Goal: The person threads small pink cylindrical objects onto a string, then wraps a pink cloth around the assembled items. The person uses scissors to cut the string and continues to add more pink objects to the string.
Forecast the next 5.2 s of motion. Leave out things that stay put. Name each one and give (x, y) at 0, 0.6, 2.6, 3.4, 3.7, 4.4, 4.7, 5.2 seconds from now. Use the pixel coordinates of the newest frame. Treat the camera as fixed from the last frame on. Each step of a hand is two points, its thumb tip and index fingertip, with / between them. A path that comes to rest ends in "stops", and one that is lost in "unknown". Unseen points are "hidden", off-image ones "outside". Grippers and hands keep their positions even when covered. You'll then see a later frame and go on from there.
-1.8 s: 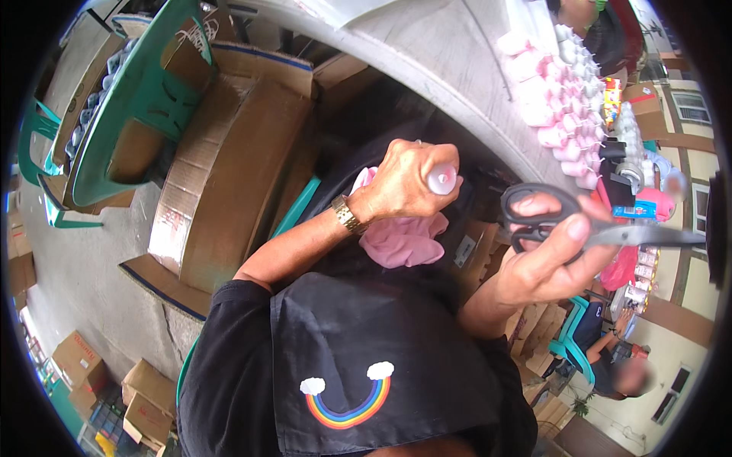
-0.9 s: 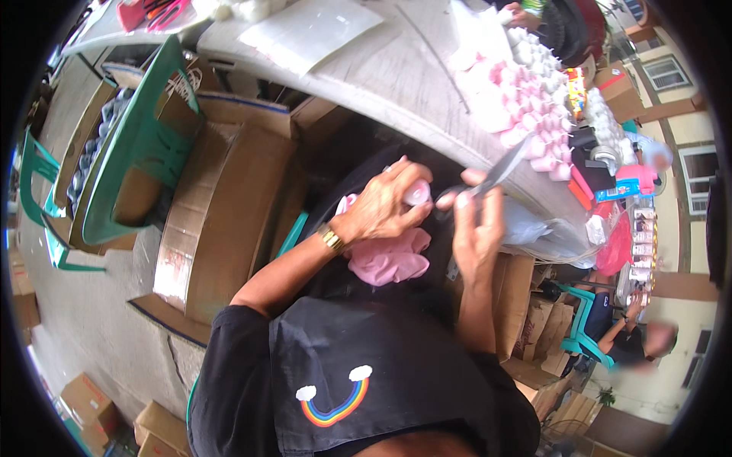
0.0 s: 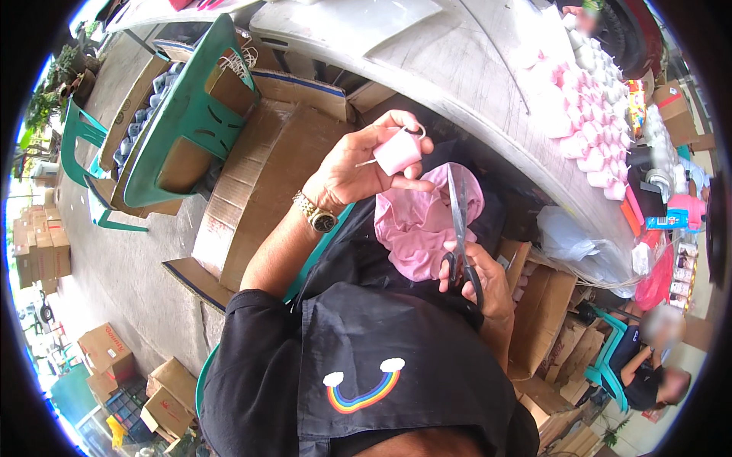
black-handled scissors: (461, 240) (456, 246) (530, 156) (492, 88) stops
small pink candle: (397, 152) (404, 175) hidden (490, 18) (490, 18) (513, 62) (520, 71) (520, 71)
short white wick string: (416, 129) (448, 150) (465, 21) (507, 150) (519, 152) (528, 170) (533, 176) (530, 192)
left hand: (393, 124)/(412, 126) (400, 149)/(459, 145) (489, 68)/(504, 66) (496, 135)/(513, 117) (490, 36)/(498, 18) (525, 73)/(521, 54) (537, 143)/(543, 115) (521, 196)/(517, 193)
right hand: (458, 289)/(448, 240) (448, 283)/(451, 238) (524, 190)/(540, 162) (517, 140)/(525, 130) (547, 168)/(548, 167) (557, 193)/(560, 196) (558, 195)/(562, 198) (547, 191)/(550, 193)

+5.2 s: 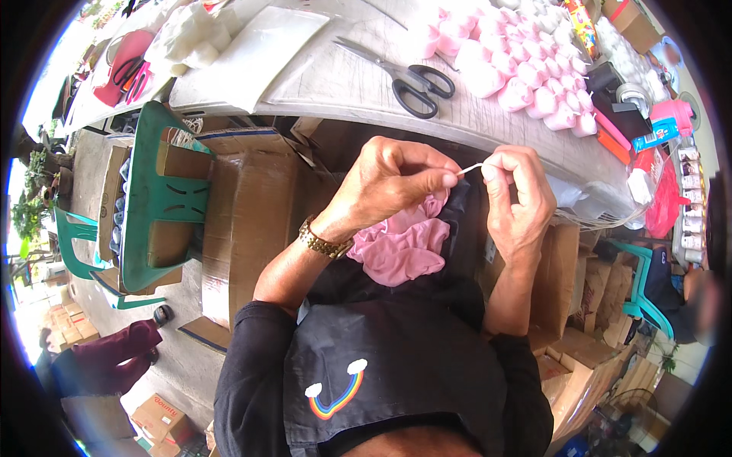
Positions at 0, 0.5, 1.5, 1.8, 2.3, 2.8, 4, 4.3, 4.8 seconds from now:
short white wick string: (470, 168) (618, 246) hidden hidden hidden hidden hidden hidden hidden
long white wick string: hidden hidden hidden hidden hidden (623, 214) (436, 235) (467, 193) (433, 168)
left hand: (457, 178)/(457, 174) (405, 195)/(405, 197) (408, 205)/(400, 207) (415, 209)/(410, 211) (410, 210)/(408, 211) (407, 209)/(405, 210) (248, 100)/(273, 90) (271, 159)/(273, 151) (408, 225)/(399, 218)
right hand: (490, 160)/(494, 161) (624, 255)/(624, 258) (605, 224)/(605, 224) (620, 214)/(620, 212) (634, 228)/(634, 230) (643, 215)/(642, 210) (539, 277)/(539, 277) (535, 255)/(536, 249) (449, 241)/(443, 233)

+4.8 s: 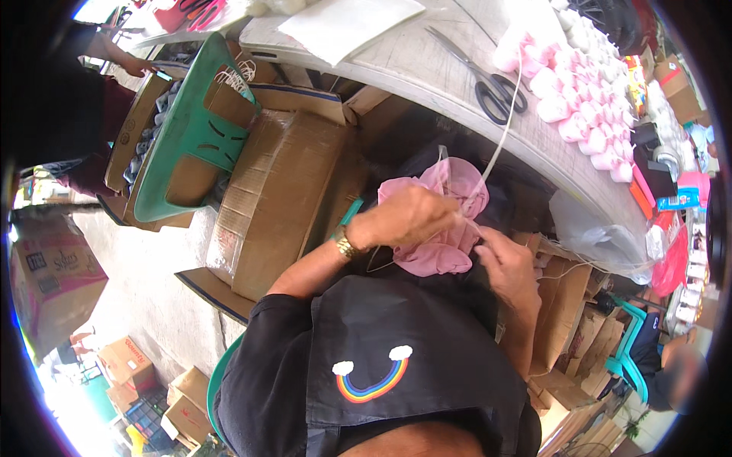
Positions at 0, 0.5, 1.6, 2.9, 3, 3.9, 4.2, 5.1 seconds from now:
long white wick string: (486, 174) (457, 160) (418, 167) (390, 180) (388, 180) (384, 180) stops
left hand: (451, 221)/(443, 212) (417, 213)/(410, 208) (472, 222)/(479, 214) (485, 224)/(485, 219) (489, 229)/(489, 221) (487, 211)/(479, 208) (481, 198)/(480, 191) (476, 206)/(482, 200)
right hand: (483, 246)/(480, 237) (475, 228)/(475, 210) (513, 223)/(520, 219) (496, 220)/(500, 211) (499, 216)/(501, 212) (497, 206)/(496, 197) (497, 198)/(500, 192) (499, 199)/(499, 192)

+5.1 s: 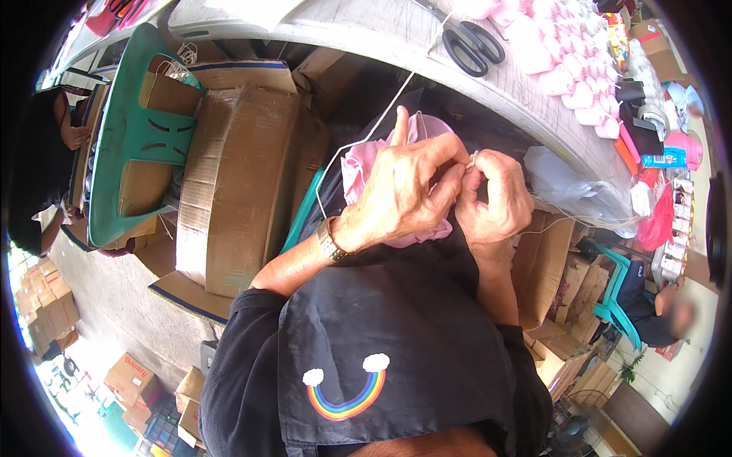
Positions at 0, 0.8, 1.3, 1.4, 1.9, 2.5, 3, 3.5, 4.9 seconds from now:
long white wick string: (342, 147) (342, 147) (499, 137) (500, 141) (461, 119) (464, 199) (472, 221) (523, 312) hidden
pink cloth: (383, 171) (383, 171) (383, 171) (383, 171) (383, 171) (383, 171) (383, 171) (403, 171) (391, 165)
left hand: (454, 170)/(460, 163) (459, 175)/(477, 165) (431, 158)/(441, 158) (435, 160)/(439, 160) (420, 178)/(420, 175) (373, 123)/(380, 118) (457, 278)/(449, 271) (428, 219)/(452, 212) (386, 175)/(388, 149)
right hand: (479, 160)/(480, 153) (493, 172)/(493, 165) (460, 173)/(474, 159) (463, 178)/(473, 181) (501, 209)/(510, 213) (574, 322)/(580, 325) (507, 124)/(478, 112) (593, 276)/(594, 280) (490, 256)/(485, 254)

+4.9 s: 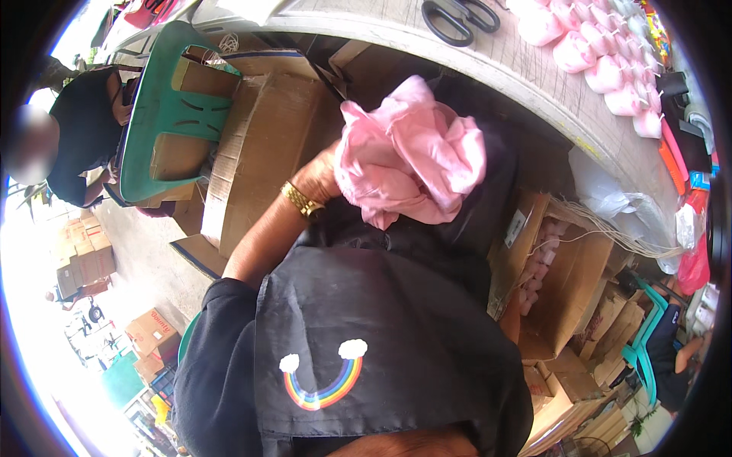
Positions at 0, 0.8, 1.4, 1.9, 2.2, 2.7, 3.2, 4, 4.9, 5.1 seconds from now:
pink cloth: (409, 154) (417, 172) (407, 170) (429, 154) (428, 165) (410, 158) (409, 160) (442, 178) (399, 182) (397, 183)
small pink candle: hidden (512, 197) (443, 131) (436, 146) (432, 154) (429, 148) (426, 141) hidden (414, 189) (411, 193)
left hand: (380, 158)/(394, 134) (403, 200)/(427, 163) (403, 194)/(402, 116) (438, 189)/(440, 145) (435, 187)/(430, 129) (423, 174)/(430, 137) (414, 156)/(418, 126) (432, 200)/(428, 180) (425, 184)/(425, 170) (420, 194)/(425, 174)
right hand: (521, 271)/(517, 268) (519, 194)/(525, 166) (428, 221)/(429, 155) (403, 162)/(436, 129) (466, 131)/(472, 121) (393, 173)/(400, 127) (468, 235)/(480, 202) (460, 147)/(470, 148) (426, 141)/(432, 112) (430, 120)/(443, 91)

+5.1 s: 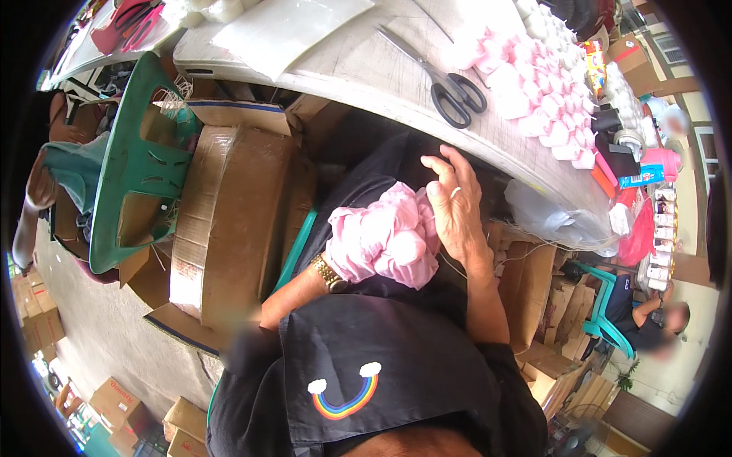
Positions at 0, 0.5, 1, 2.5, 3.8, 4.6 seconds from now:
pink cloth: (381, 236) (384, 226) (380, 225) (365, 222) (361, 212) (364, 209)
small pink candle: (405, 247) (376, 210) (410, 209) (396, 206) stops
orange-handled knife: (603, 181) (599, 172) (599, 178) (417, 234) (417, 232) (403, 237)
left hand: (415, 247)/(413, 228) (404, 216)/(400, 204) (418, 218)/(411, 209) (416, 178)/(407, 207) (411, 175)/(401, 190) (407, 180)/(404, 192)
right hand: (421, 185)/(428, 157) (604, 184)/(607, 170) (596, 181)/(601, 166) (432, 242)/(423, 215) (415, 242)/(418, 242) (404, 241)/(404, 247)

